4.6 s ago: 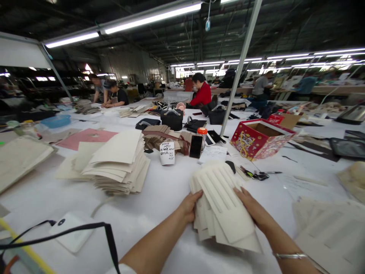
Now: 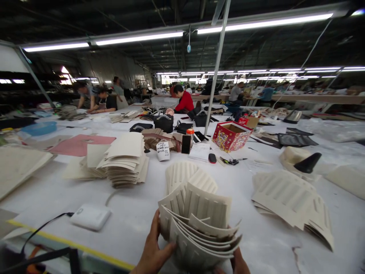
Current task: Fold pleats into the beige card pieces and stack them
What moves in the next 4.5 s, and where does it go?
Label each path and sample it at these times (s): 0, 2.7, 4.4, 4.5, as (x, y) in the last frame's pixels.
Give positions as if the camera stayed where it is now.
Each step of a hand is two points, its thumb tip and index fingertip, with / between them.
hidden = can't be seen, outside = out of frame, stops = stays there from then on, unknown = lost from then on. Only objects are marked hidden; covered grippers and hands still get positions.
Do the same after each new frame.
stack of pleated beige cards: (197, 232) (189, 187) (168, 171) (169, 170)
left hand: (173, 244)/(159, 209) (174, 172)/(168, 170) unknown

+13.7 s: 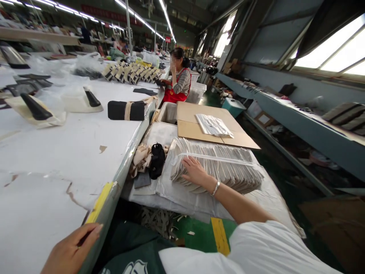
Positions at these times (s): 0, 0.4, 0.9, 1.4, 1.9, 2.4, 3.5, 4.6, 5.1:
stack of plain flat cards: (178, 160) (178, 160) (178, 160) (178, 160) (178, 160) (175, 156) (176, 159) (169, 170) (162, 178)
right hand: (182, 174)/(181, 162) (177, 157)/(176, 155) (177, 149)/(177, 149) (198, 156)/(196, 150) (198, 152)/(197, 154) (197, 153)/(196, 154) (196, 154)/(193, 152) (187, 144)/(182, 142) (187, 147)/(183, 145)

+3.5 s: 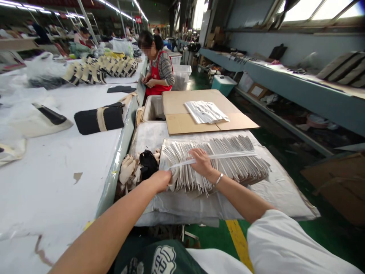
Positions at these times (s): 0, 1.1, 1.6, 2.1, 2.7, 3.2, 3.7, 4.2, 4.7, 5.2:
stack of plain flat cards: (169, 166) (164, 181) (153, 200) outside outside outside outside outside outside outside
left hand: (165, 186)/(170, 179) (160, 206)/(163, 192) (145, 208)/(148, 199) outside outside outside outside outside outside outside
right hand: (189, 158)/(186, 156) (177, 147)/(171, 146) (179, 150)/(173, 148) unknown

